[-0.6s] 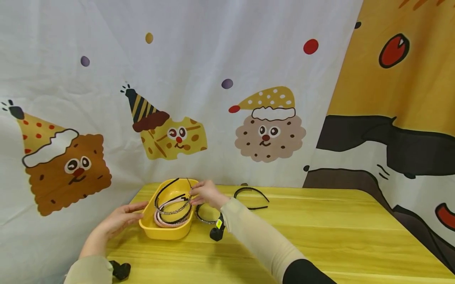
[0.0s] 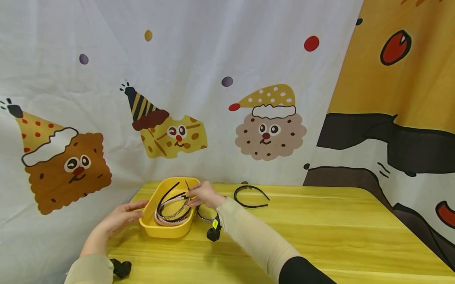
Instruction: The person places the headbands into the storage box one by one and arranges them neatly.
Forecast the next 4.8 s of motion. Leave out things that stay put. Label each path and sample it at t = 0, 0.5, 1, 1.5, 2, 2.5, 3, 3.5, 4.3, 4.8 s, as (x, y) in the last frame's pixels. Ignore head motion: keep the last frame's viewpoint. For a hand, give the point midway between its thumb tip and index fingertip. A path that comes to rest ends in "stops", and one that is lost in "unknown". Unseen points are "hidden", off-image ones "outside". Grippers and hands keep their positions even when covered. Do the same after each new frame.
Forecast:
black toothed headband: (251, 196) (251, 196) (251, 196) (251, 196) (251, 196) (253, 198) (250, 198) (256, 196) (256, 188) (250, 186)
right hand: (188, 193) (187, 196) (196, 192) (225, 188) (246, 200) (248, 204) (253, 206) (261, 203) (269, 194) (262, 192)

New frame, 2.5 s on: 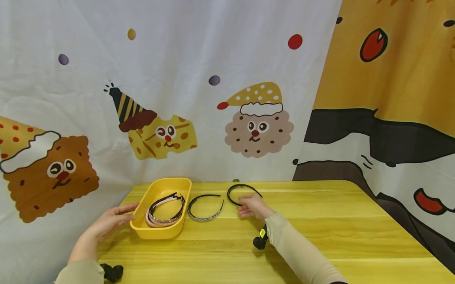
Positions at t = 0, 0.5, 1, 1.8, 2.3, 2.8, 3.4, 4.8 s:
black toothed headband: (244, 195) (240, 195) (246, 193) (246, 185) (240, 183) (232, 187) (224, 186) (202, 191)
right hand: (239, 201) (244, 203) (252, 200) (260, 191) (253, 188) (245, 187) (238, 185) (217, 187)

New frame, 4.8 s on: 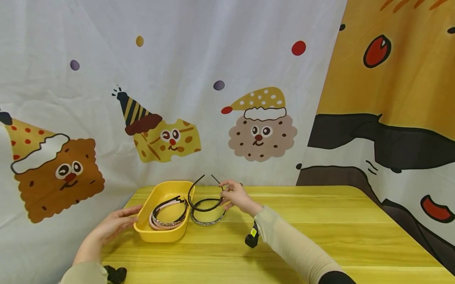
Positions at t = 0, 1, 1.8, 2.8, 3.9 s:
black toothed headband: (205, 194) (187, 193) (172, 203) (169, 210) (171, 209)
right hand: (220, 191) (202, 191) (184, 198) (180, 203) (212, 207)

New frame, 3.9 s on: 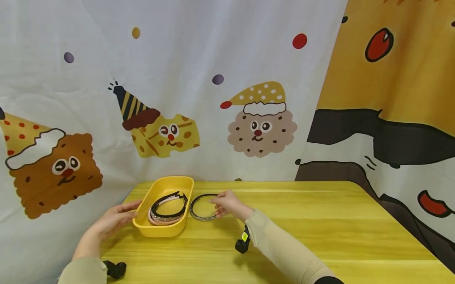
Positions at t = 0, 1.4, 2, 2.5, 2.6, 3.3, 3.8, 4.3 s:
silver-studded black headband: (207, 207) (208, 207) (210, 206) (219, 197) (220, 196) (227, 195) (230, 191) (233, 195)
right hand: (211, 203) (217, 218) (223, 212) (235, 205) (236, 204) (241, 201) (245, 197) (245, 197)

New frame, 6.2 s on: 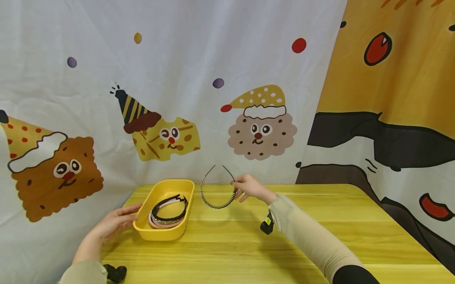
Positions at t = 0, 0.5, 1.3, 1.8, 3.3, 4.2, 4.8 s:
silver-studded black headband: (218, 188) (210, 184) (202, 179) (193, 182) (173, 192) (171, 196) (169, 200)
right hand: (233, 187) (225, 177) (217, 171) (209, 174) (190, 188) (188, 193) (185, 195)

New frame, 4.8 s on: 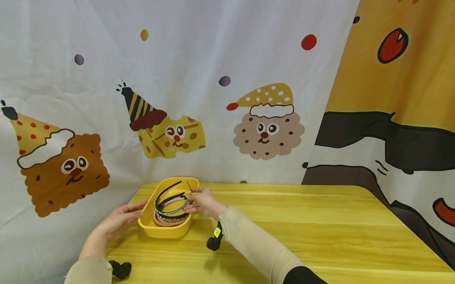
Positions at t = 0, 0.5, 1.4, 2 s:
right hand: (189, 194) (189, 195) (194, 196) (217, 194)

